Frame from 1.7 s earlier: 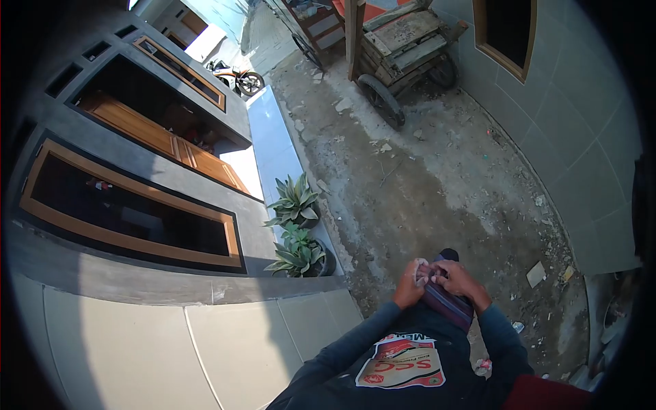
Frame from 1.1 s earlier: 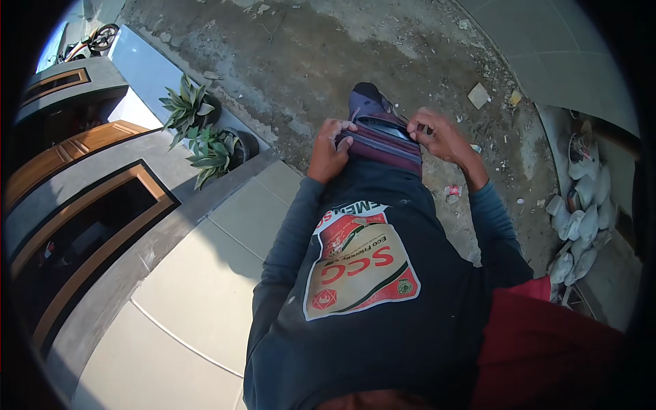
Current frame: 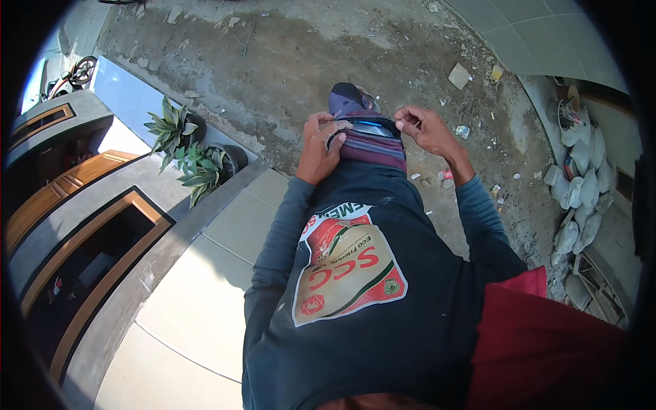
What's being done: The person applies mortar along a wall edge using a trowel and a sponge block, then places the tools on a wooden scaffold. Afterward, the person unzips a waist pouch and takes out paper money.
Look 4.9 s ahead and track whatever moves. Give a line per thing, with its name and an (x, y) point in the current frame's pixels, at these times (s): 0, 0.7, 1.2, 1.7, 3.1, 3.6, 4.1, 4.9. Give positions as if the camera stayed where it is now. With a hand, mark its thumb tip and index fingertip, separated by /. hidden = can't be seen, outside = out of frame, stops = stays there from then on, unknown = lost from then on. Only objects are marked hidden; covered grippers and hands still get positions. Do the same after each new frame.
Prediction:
left hand: (344, 134)/(349, 121) (329, 124)/(321, 108) (328, 128)/(328, 123) (321, 127)/(319, 122) (348, 163)/(350, 151) (348, 154)/(350, 145) (346, 152)/(348, 146) (337, 155)/(338, 145)
right hand: (397, 122)/(398, 118) (339, 121)/(340, 113) (365, 126)/(367, 121) (402, 146)/(398, 133) (378, 119)/(369, 107) (382, 136)/(364, 110) (382, 130)/(364, 105) (361, 139)/(348, 130)

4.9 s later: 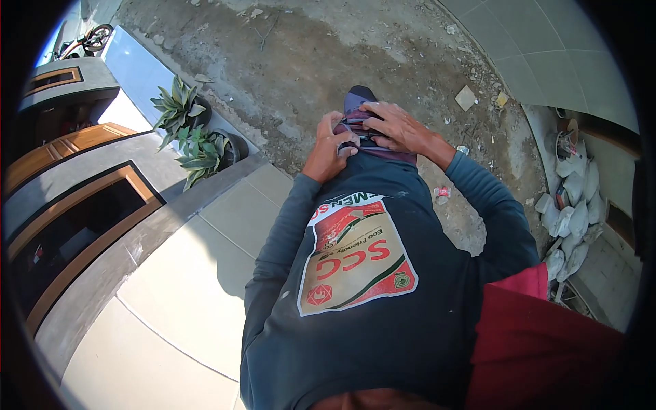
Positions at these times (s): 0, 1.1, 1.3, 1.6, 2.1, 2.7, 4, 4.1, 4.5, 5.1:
left hand: (354, 149)/(357, 139) (350, 147)/(351, 130) (349, 147)/(347, 128) (352, 150)/(350, 129) (355, 146)/(354, 124) (364, 149)/(363, 135) (361, 151)/(365, 142) (360, 151)/(365, 143) (362, 148)/(367, 141) (360, 147)/(366, 138)
right hand: (379, 137)/(369, 126) (369, 138)/(360, 133) (373, 139)/(365, 134) (372, 142)/(368, 137) (379, 143)/(379, 137) (379, 144)/(379, 139) (385, 148)/(383, 141) (383, 147)/(380, 140) (389, 145)/(380, 139) (377, 142)/(373, 136)

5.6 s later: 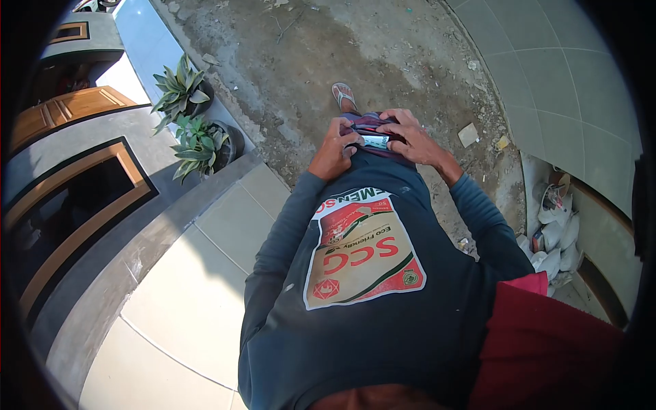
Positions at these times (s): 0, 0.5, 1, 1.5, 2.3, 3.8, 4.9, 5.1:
folded paper money: (375, 141) (381, 70) (353, 77) (339, 85) (336, 83) (331, 92) (328, 94) (327, 96)
left hand: (353, 147)/(362, 139) (361, 75)/(361, 68) (349, 75)/(351, 63) (335, 83)/(339, 68) (337, 87)/(331, 74) (319, 89)/(327, 78) (310, 85)/(321, 69) (316, 90)/(326, 75)
right hand: (387, 140)/(384, 132) (386, 64)/(385, 67) (361, 68)/(363, 66) (346, 79)/(350, 71) (340, 77)/(345, 76) (328, 95)/(335, 87) (332, 97)/(343, 93) (327, 98)/(338, 90)

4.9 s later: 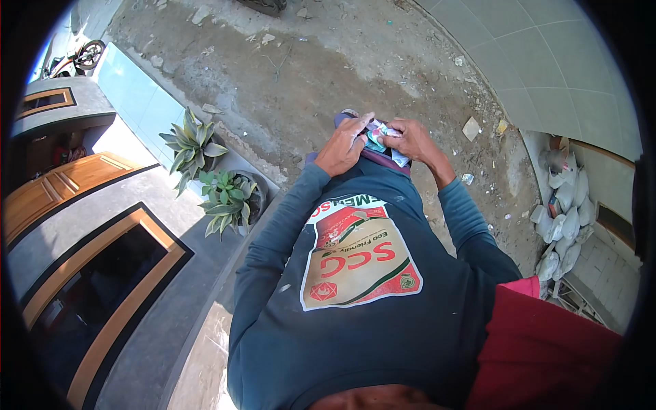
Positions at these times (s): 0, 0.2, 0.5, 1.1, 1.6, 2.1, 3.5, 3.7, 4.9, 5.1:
folded paper money: (379, 136) (378, 138) (378, 145) (375, 153) (354, 124) (333, 97) hidden hidden outside outside
left hand: (362, 131)/(370, 114) (367, 133)/(374, 119) (360, 134)/(366, 131) (348, 151)/(352, 140) (341, 157)/(339, 150) (313, 112)/(309, 104) (196, 39)/(195, 39) (178, 32)/(180, 30) outside outside
right hand: (383, 138)/(388, 132) (379, 140)/(384, 129) (382, 144)/(379, 134) (383, 156)/(382, 149) (371, 161)/(364, 158) (334, 102)/(329, 90) (191, 27)/(196, 27) (179, 19)/(183, 15) outside outside

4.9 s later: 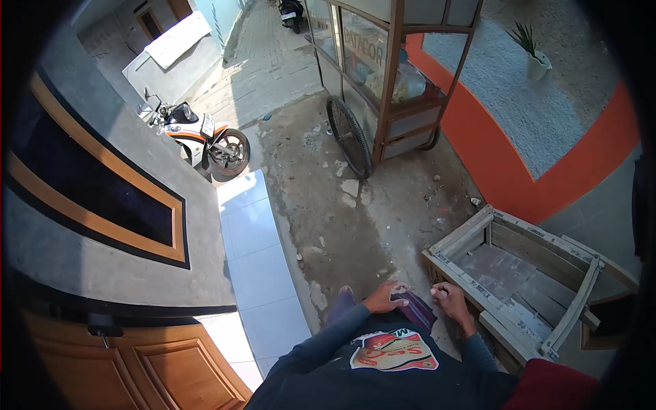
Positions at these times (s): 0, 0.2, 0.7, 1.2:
folded paper money: (442, 293) (400, 231) (357, 140) (299, 98)
left hand: (406, 300)/(407, 285) (399, 249)/(401, 240) (352, 142)/(351, 140) (299, 98)/(293, 98)
right hand: (432, 293)/(433, 290) (396, 223)/(395, 221) (355, 132)/(356, 129) (301, 95)/(303, 97)

